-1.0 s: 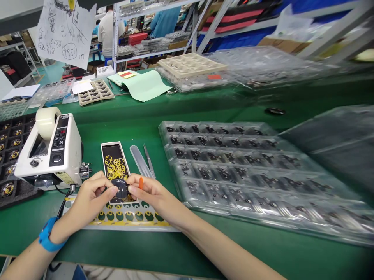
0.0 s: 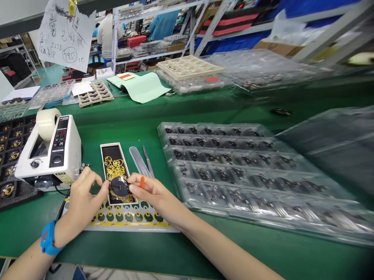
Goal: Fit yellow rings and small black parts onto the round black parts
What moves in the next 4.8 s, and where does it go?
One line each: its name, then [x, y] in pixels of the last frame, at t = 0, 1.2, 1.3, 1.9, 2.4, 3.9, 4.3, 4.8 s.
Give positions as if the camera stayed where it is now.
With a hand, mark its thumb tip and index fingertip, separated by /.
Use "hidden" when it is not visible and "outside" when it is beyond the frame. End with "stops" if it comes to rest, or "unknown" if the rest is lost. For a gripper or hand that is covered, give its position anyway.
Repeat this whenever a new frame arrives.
orange plastic stick: [142, 182] [128, 141] [129, 132] [158, 135] [162, 147] [160, 203] [146, 211] [160, 204]
round black part: [119, 187] [117, 152] [126, 138] [159, 114] stops
round black part: hidden hidden hidden [5, 193] [44, 208] [114, 182] [115, 183] [112, 185]
left hand: [105, 182]/[103, 190] [63, 212]/[64, 200] [27, 202]/[33, 197] [10, 190]/[5, 193] [38, 198]/[33, 193] [113, 185]/[116, 169] [116, 186]/[117, 172] [118, 188]/[114, 176]
right hand: [127, 184]/[131, 193] [117, 149]/[124, 154] [120, 137]/[128, 142] [145, 137]/[143, 145] [149, 144]/[146, 158] [140, 195]/[132, 194] [133, 200]/[121, 197] [143, 191]/[133, 190]

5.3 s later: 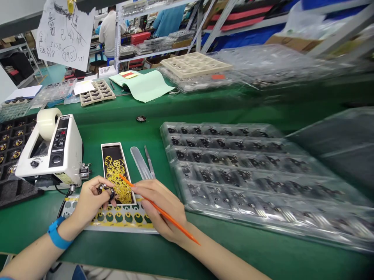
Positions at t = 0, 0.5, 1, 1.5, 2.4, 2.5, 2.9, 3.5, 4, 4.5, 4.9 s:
orange plastic stick: [159, 209] [133, 203] [139, 203] [137, 205] [169, 158] [182, 148] [176, 154] [138, 180] [137, 182] [130, 183] [127, 187]
round black part: [107, 192] [115, 191] [117, 189] [117, 188] [100, 180] [102, 181] [104, 183] [114, 185] [117, 187] [116, 187] [114, 186]
left hand: [118, 190]/[113, 187] [121, 202]/[122, 181] [116, 196]/[121, 179] [116, 196]/[121, 180] [102, 176]/[98, 174] [102, 176]/[99, 174] [104, 175]/[104, 175] [119, 192]/[118, 173] [122, 195]/[123, 177] [122, 192]/[119, 179] [119, 188]/[114, 182]
right hand: [145, 199]/[129, 193] [125, 189]/[122, 193] [126, 195]/[127, 202] [124, 191]/[122, 196] [174, 158]/[163, 156] [187, 151]/[176, 150] [185, 153]/[176, 154] [120, 184]/[122, 190] [121, 185]/[123, 190] [120, 183]/[121, 190] [119, 185]/[121, 182]

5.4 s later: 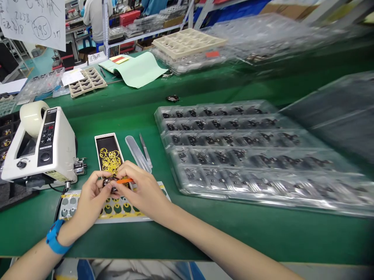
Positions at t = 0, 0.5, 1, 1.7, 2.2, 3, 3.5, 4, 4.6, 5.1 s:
orange plastic stick: [124, 181] [123, 182] [135, 194] [134, 196] [132, 195] [139, 189] [134, 206] [135, 197] [134, 177] [144, 176]
round black part: [109, 182] [109, 183] [106, 184] [108, 185] [109, 186] [105, 189] [105, 193] [105, 187] [105, 179] [116, 173]
left hand: [116, 182]/[111, 176] [111, 184]/[113, 183] [117, 185]/[107, 182] [114, 189]/[114, 180] [112, 189]/[115, 182] [112, 185]/[107, 186] [112, 196]/[107, 192] [117, 188]/[107, 190] [102, 182]/[111, 179] [62, 181]/[74, 187]
right hand: [115, 180]/[119, 185] [118, 180]/[117, 185] [118, 184]/[113, 184] [119, 187]/[113, 186] [119, 185]/[112, 185] [117, 182]/[118, 188] [114, 194]/[128, 205] [115, 187]/[127, 199] [111, 178]/[119, 195] [119, 173]/[125, 186]

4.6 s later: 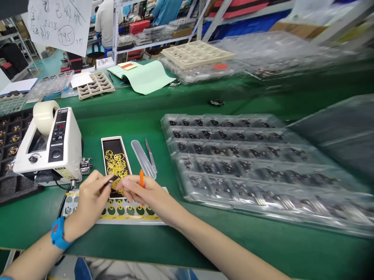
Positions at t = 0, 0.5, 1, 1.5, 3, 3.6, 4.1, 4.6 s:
orange plastic stick: [141, 179] [152, 179] [142, 183] [140, 169] [136, 175] [137, 173] [137, 189] [135, 134]
round black part: [111, 180] [120, 176] [115, 186] [125, 180] [122, 182] [121, 183] [106, 217] [116, 134]
left hand: [109, 182]/[118, 179] [71, 178]/[81, 184] [51, 180]/[55, 186] [112, 176]/[108, 191] [117, 183]/[114, 198] [109, 177]/[112, 175] [141, 223]/[134, 190] outside
right hand: [119, 178]/[125, 196] [128, 174]/[131, 188] [124, 181]/[130, 192] [130, 173]/[130, 183] [128, 177]/[134, 189] [129, 178]/[128, 186] [125, 195]/[116, 200] [115, 128]/[124, 133]

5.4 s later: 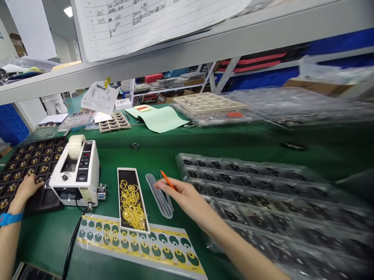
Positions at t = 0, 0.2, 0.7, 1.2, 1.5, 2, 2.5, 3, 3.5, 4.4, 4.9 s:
orange plastic stick: [168, 180] [169, 170] [188, 189] [165, 219] [161, 233] [160, 230] [178, 219] [150, 236] [159, 223] [193, 161] [175, 182]
round black part: [39, 181] [37, 179] [128, 196] [124, 194] [125, 195] [130, 201] [128, 209] [129, 208] [133, 210] [113, 192] [127, 200]
left hand: [43, 181]/[38, 180] [35, 176]/[32, 177] [131, 195]/[132, 187] [124, 199]/[126, 184] [125, 199]/[126, 184] [130, 204]/[132, 190] [135, 211]/[134, 204] [136, 214]/[136, 203] [134, 220]/[138, 203] [119, 196]/[113, 183] [136, 209]/[138, 208]
right hand: [154, 180]/[155, 188] [155, 173]/[156, 181] [180, 182]/[160, 191] [150, 215]/[140, 216] [148, 227]/[133, 223] [148, 219]/[138, 214] [165, 210]/[154, 204] [142, 214]/[137, 214] [142, 213]/[143, 222] [191, 167]/[196, 166] [158, 190]/[168, 191]

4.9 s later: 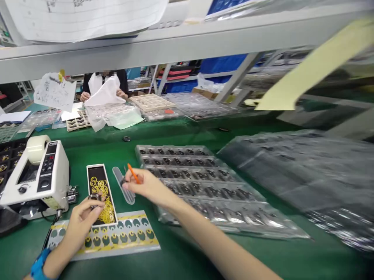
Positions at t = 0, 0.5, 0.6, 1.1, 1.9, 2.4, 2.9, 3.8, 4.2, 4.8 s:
orange plastic stick: [133, 173] [126, 213] [121, 225] [125, 201] [121, 201] [115, 202] [112, 203] [122, 217] stops
round black part: [95, 199] [95, 201] [98, 203] [102, 205] [103, 206] [101, 206] [99, 206] stops
small dark disc part: [123, 184] [102, 211] [103, 214] [105, 205] [104, 206] [103, 206] [103, 209] [103, 217] [103, 218] hidden
left hand: [103, 207]/[105, 205] [101, 206]/[95, 219] [102, 207]/[97, 220] [105, 210]/[106, 190] [107, 213]/[107, 191] [105, 209]/[105, 196] [102, 205]/[101, 200] [103, 208]/[100, 204] [102, 211]/[104, 205] [103, 211]/[103, 207]
right hand: [121, 183]/[129, 182] [115, 206]/[106, 205] [116, 210]/[103, 211] [110, 202]/[108, 207] [109, 202]/[108, 208] [108, 201]/[109, 210] [104, 204]/[104, 204] [109, 209]/[101, 206] [109, 211]/[102, 210] [106, 210]/[103, 211]

